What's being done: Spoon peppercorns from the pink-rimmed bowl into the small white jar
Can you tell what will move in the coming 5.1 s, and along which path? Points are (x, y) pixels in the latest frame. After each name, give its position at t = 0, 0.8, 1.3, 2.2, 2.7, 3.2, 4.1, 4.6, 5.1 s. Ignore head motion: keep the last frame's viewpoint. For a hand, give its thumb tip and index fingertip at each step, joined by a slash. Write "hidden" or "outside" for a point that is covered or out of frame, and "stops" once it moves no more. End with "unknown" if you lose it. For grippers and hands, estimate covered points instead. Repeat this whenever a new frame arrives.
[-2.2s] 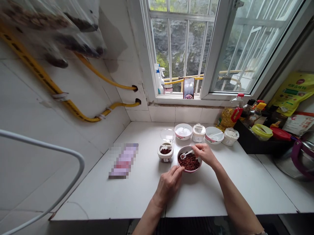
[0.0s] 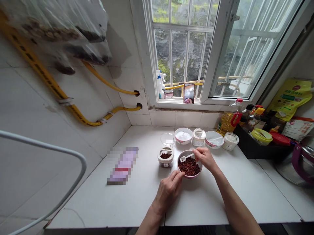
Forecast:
small white plastic spoon: (187, 157) (174, 152) (186, 158) (187, 157) (175, 148) (184, 151) (187, 159) stops
right hand: (192, 149)/(197, 160) (181, 149)/(184, 158) (189, 151)/(195, 160) (191, 149)/(196, 159) (182, 144)/(184, 155) (189, 145)/(194, 155) (190, 152)/(197, 162) stops

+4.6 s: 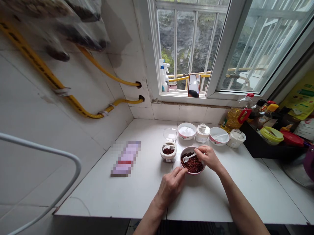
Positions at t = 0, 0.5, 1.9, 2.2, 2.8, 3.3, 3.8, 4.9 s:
small white plastic spoon: (190, 157) (189, 158) (190, 148) (175, 148) (191, 153) (188, 155) (189, 156) (185, 145)
right hand: (193, 149)/(202, 160) (191, 150)/(201, 161) (197, 142)/(199, 154) (182, 146)/(185, 155) (195, 147)/(201, 157) (192, 148)/(200, 160) (193, 149)/(199, 159) (192, 141)/(193, 153)

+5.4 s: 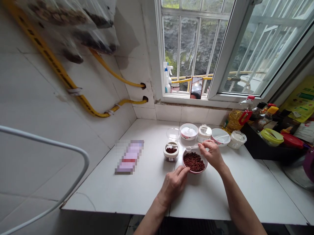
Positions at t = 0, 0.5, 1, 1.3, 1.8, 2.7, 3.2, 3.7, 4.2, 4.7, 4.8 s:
small white plastic spoon: (193, 148) (195, 155) (194, 154) (194, 153) (192, 148) (202, 155) (200, 152) (195, 155) (195, 155) stops
right hand: (197, 144)/(201, 153) (198, 149)/(206, 157) (199, 147)/(205, 158) (199, 146)/(205, 157) (198, 141)/(200, 153) (203, 149)/(211, 158) (201, 148)/(207, 157) (199, 150)/(207, 157) (200, 148)/(206, 157) stops

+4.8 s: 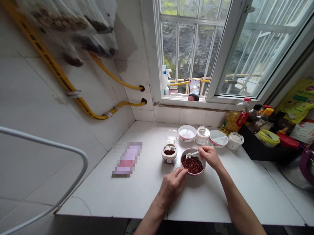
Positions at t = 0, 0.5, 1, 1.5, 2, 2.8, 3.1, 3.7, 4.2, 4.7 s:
small white plastic spoon: (193, 154) (193, 154) (178, 147) (193, 149) (191, 156) (191, 155) (190, 156) (191, 155) (191, 149) (173, 154)
right hand: (197, 148)/(203, 158) (197, 147)/(203, 157) (185, 145)/(188, 155) (198, 144)/(201, 155) (193, 149)/(201, 159) (195, 148)/(201, 158) (194, 149)/(199, 157) (195, 148)/(200, 157) (198, 143)/(199, 154) (177, 153)/(181, 158)

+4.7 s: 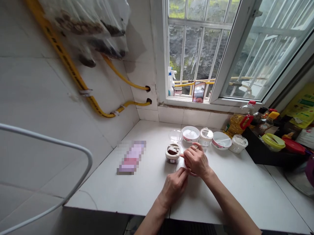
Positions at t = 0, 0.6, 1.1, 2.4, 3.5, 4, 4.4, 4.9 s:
small white plastic spoon: (177, 153) (185, 151) (195, 158) (195, 155) (186, 146) (195, 149) (199, 158) (195, 159)
right hand: (181, 153)/(185, 159) (194, 147)/(195, 158) (197, 151)/(205, 161) (201, 148)/(206, 159) (192, 144)/(194, 155) (202, 145)/(204, 156) (203, 151)/(209, 160) (199, 152)/(206, 161)

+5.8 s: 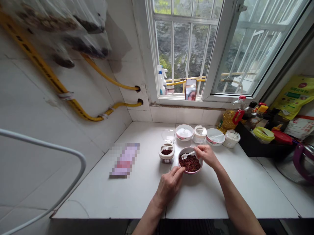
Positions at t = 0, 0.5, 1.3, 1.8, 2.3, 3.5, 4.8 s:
small white plastic spoon: (188, 154) (180, 144) (189, 154) (186, 157) (188, 154) (189, 153) (172, 148)
right hand: (193, 147)/(199, 157) (187, 142)/(188, 153) (192, 148)/(195, 156) (190, 149)/(196, 159) (194, 146)/(198, 157) (195, 145)/(200, 156) (178, 147)/(182, 155)

